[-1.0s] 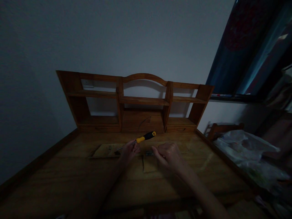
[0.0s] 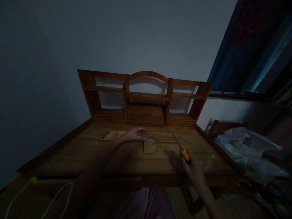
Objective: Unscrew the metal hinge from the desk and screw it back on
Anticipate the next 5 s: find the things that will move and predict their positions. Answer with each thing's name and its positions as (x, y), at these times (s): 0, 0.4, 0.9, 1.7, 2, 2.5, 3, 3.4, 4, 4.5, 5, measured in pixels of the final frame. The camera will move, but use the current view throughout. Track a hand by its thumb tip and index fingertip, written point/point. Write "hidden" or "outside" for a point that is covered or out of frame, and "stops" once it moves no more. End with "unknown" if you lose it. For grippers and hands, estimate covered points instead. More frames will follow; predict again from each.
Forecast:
yellow and black screwdriver: (183, 153) (208, 169) (212, 179) (227, 166) (214, 152) (210, 147) stops
wooden board with metal hinge: (146, 136) (145, 136) (161, 135) (183, 132) stops
left hand: (147, 141)/(147, 134) (142, 143)/(144, 131) (159, 143)/(161, 130) (182, 137)/(180, 129) (182, 138)/(180, 127) (183, 141)/(186, 139) (185, 144)/(187, 146) (185, 145)/(187, 146) (185, 145)/(189, 141) (187, 146)/(190, 142) (181, 141)/(185, 140)
right hand: (182, 156)/(183, 152) (205, 173)/(207, 169) (213, 186)/(213, 180) (229, 171)/(228, 162) (217, 157)/(215, 150) (210, 151)/(211, 146) (208, 150)/(211, 146) (207, 151)/(209, 147) (207, 151)/(209, 147) (206, 148)/(210, 143) (188, 132)/(188, 128)

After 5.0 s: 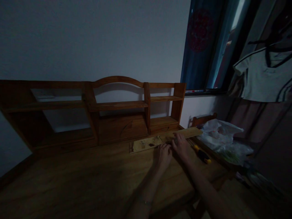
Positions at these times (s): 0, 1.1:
left hand: (169, 149)/(173, 147) (165, 144)/(158, 136)

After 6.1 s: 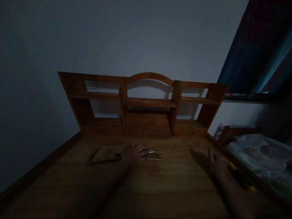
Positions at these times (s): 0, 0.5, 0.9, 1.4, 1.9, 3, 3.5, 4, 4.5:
yellow and black screwdriver: (232, 166) (221, 151) (212, 138) (152, 121) (155, 129) (151, 133) stops

